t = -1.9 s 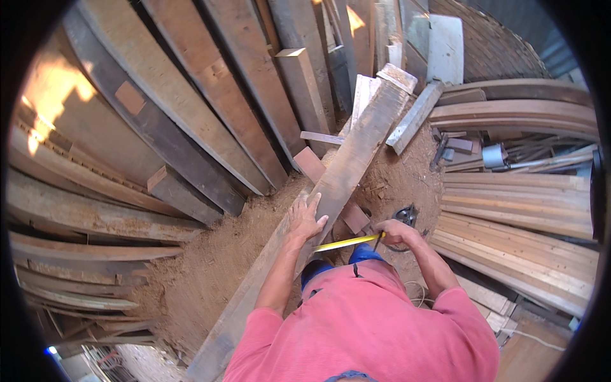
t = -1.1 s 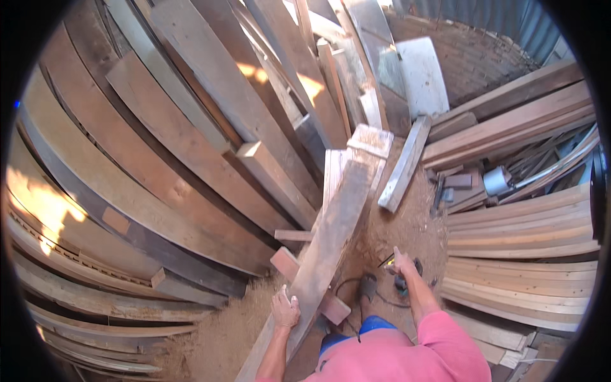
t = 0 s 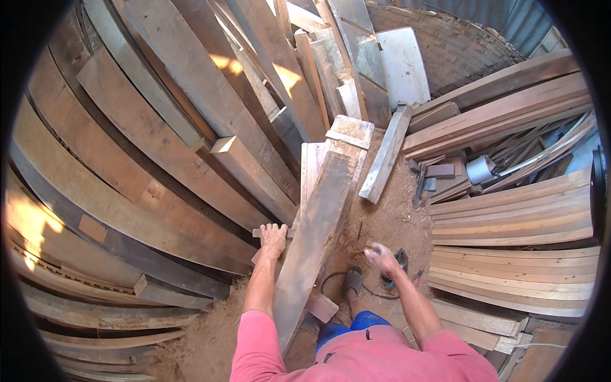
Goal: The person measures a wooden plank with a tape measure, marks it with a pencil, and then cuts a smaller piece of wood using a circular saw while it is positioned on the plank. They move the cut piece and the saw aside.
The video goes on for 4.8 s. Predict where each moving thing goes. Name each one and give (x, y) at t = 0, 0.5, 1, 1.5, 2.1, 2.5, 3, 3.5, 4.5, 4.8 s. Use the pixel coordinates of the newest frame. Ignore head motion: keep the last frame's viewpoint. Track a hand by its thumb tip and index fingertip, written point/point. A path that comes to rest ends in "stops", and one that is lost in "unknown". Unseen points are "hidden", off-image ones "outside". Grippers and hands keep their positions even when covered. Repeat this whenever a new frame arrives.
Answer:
wooden T-shaped saw guide: (310, 177) (305, 186) (274, 206) (245, 249) (311, 274) (292, 282) (275, 290) (263, 295) (266, 290) (259, 295)
long wooden plank: (305, 248) (310, 258) (307, 273) (291, 297) (282, 318) (283, 315) (270, 332) stops
left hand: (282, 234)/(283, 232) (271, 226)/(270, 220) (237, 214)/(239, 210) (247, 299)/(247, 293) (277, 333)/(261, 312) (260, 341)/(261, 330) (286, 345)/(262, 324) (302, 342)/(296, 323) (305, 334)/(301, 318) (298, 334)/(294, 318)
right hand: (367, 250)/(370, 248) (333, 221)/(331, 221) (336, 216)/(337, 220) (329, 268)/(330, 260) (336, 303)/(336, 297) (326, 311)/(323, 302) (305, 322)/(304, 317) (300, 320)/(302, 313) (335, 313)/(339, 315) (359, 320)/(362, 324)

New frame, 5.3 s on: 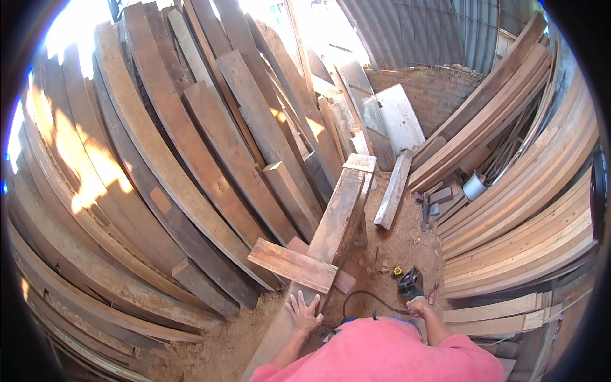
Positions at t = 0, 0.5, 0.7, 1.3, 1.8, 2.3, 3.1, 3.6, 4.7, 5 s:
wooden T-shaped saw guide: (295, 266) (292, 270) (301, 264) (296, 267) (293, 270) (296, 266) (280, 287) (273, 292) (297, 270) (297, 269)
teal circular saw: (411, 285) (411, 285) (411, 285) (411, 285) (411, 285) (411, 285) (411, 285) (416, 285) (404, 276) (378, 266)
left hand: (321, 316)/(318, 296) (318, 320)/(315, 299) (325, 315)/(323, 294) (323, 317)/(320, 297) (321, 319)/(317, 300) (316, 319)/(315, 298) (303, 336)/(303, 314) (298, 339)/(300, 315) (323, 323)/(320, 302) (325, 320)/(321, 299)
right hand: (405, 305)/(405, 309) (398, 323)/(401, 322) (411, 318)/(410, 317) (407, 301)/(407, 303) (401, 309)/(402, 312) (412, 304)/(414, 307) (404, 308)/(404, 297) (410, 297)/(410, 296) (409, 280)/(411, 276) (384, 278)/(384, 268)

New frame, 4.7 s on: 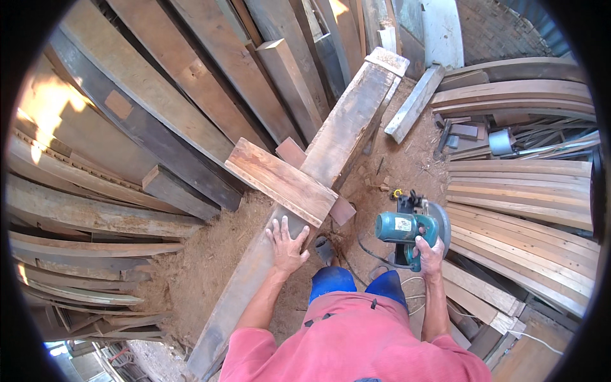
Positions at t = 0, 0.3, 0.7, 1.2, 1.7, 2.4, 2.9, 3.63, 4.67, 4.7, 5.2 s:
wooden T-shaped saw guide: (284, 183) (283, 182) (271, 183) (281, 179) (281, 178) (280, 180) (279, 178) hidden (266, 171) (266, 171) (258, 166)
teal circular saw: (412, 229) (390, 215) (344, 214) (358, 199) (355, 201) (348, 218) (338, 220) (325, 214) (307, 203) (307, 203) (296, 195)
left hand: (306, 254)/(307, 229) (309, 250)/(308, 225) (307, 251)/(307, 226) (314, 245)/(285, 217) (313, 244)/(285, 218) (309, 252)/(284, 228) (310, 253)/(285, 227) unknown
right hand: (418, 238)/(420, 230) (394, 235)/(395, 219) (355, 227)/(349, 208) (370, 208)/(363, 196) (364, 208)/(357, 197) (361, 231)/(356, 219) (351, 238)/(346, 227) (337, 231)/(330, 221) (318, 218)/(311, 210) (317, 217)/(311, 210) (303, 208)/(298, 200)

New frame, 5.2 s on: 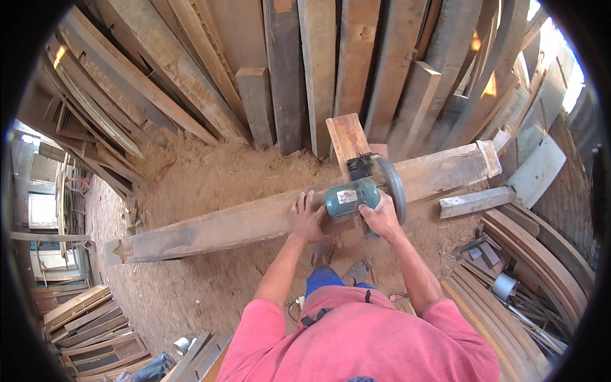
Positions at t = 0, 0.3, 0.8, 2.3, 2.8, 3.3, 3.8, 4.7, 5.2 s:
wooden T-shaped saw guide: (348, 143) (345, 137) (339, 136) (385, 182) (280, 196) (278, 194) (280, 189) (291, 189) (288, 190)
teal circular saw: (367, 192) (362, 177) (353, 146) (420, 304) (410, 295) (403, 279) (372, 281) hidden hidden
left hand: (329, 238)/(326, 204) (327, 238)/(326, 205) (328, 239)/(327, 205) (355, 233)/(347, 230) (289, 249)/(278, 244) (262, 244)/(257, 230) (248, 243)/(255, 210) (270, 232)/(267, 202) (269, 234)/(266, 205)
right hand: (363, 206)/(364, 196) (358, 187)/(358, 177) (347, 148)/(351, 145) (421, 301)/(421, 302) (410, 291)/(409, 293) (397, 278)/(398, 280) (365, 277)/(368, 279) (344, 230)/(346, 230) (346, 230)/(350, 229)

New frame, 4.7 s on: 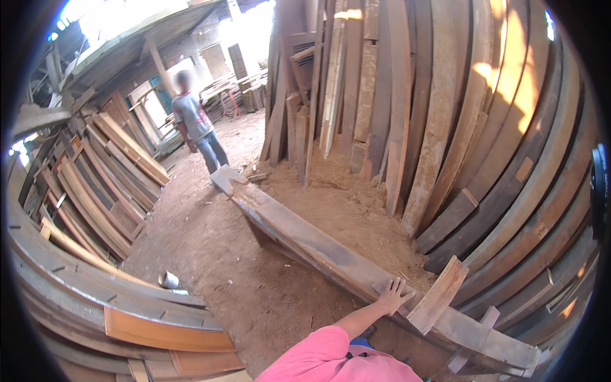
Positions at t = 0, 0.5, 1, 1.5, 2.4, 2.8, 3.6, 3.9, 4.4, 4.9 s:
wooden T-shaped saw guide: (437, 296) (437, 295) (437, 293) (433, 297) (432, 297) (431, 296) (425, 285) (426, 283) (428, 278) (428, 274)
long wooden plank: (368, 277) (368, 277) (368, 277) (368, 277) (391, 296) (391, 296) (413, 299) (416, 297) (424, 299) (424, 296)
left hand: (391, 311)/(414, 291) (392, 312)/(412, 292) (393, 306)/(412, 289) (378, 308)/(408, 294) (377, 311)/(410, 297) (381, 305)/(411, 291) (402, 286)/(414, 281) (405, 281)/(416, 277) (407, 288)/(414, 279) (403, 290)/(414, 271)
right hand: (424, 350)/(424, 352) (425, 351)/(426, 353) (418, 377)/(419, 379) outside outside outside outside outside outside outside

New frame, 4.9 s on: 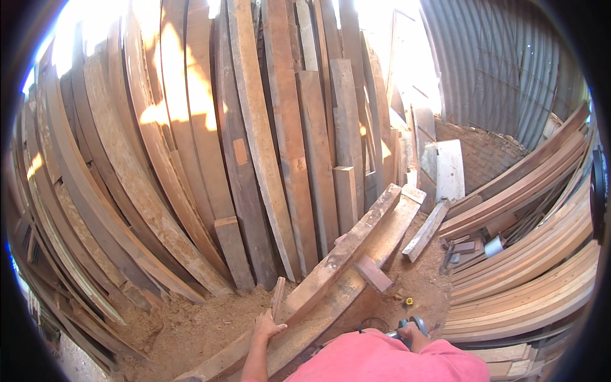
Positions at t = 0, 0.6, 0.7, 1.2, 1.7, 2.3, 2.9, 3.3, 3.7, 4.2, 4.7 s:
wooden T-shaped saw guide: (277, 298) (281, 294) (281, 292) (299, 277) (299, 277) (292, 284) (294, 288) (296, 294) (302, 287) (310, 278) (304, 287)
long wooden plank: (298, 302) (296, 304) (293, 303) (274, 321) (304, 298) (302, 303) (299, 306) (303, 311) (301, 310) (309, 303) (314, 305)
teal circular saw: (409, 330) (407, 323) (404, 321) (412, 318) (411, 333) (416, 343) (415, 342) (414, 333) (407, 324) (402, 325) (406, 337)
left hand: (285, 327)/(269, 310) (291, 325)/(276, 310) (291, 319)/(279, 307) (304, 310)/(293, 299) (304, 309)/(290, 292) (293, 314)/(290, 293) (292, 314)/(286, 296) (300, 321)/(288, 303) (309, 316)/(295, 300) (318, 308)/(301, 291) (306, 313)/(294, 292)
right hand: (400, 333)/(403, 334) (395, 330)/(401, 331) (393, 329)/(397, 330) (400, 321)/(401, 324) (403, 334)/(405, 336) (408, 342)/(410, 344) (408, 342)/(411, 345) (407, 331)/(409, 334) (398, 328)/(402, 327) (391, 331)/(395, 328) (396, 338)/(402, 338)

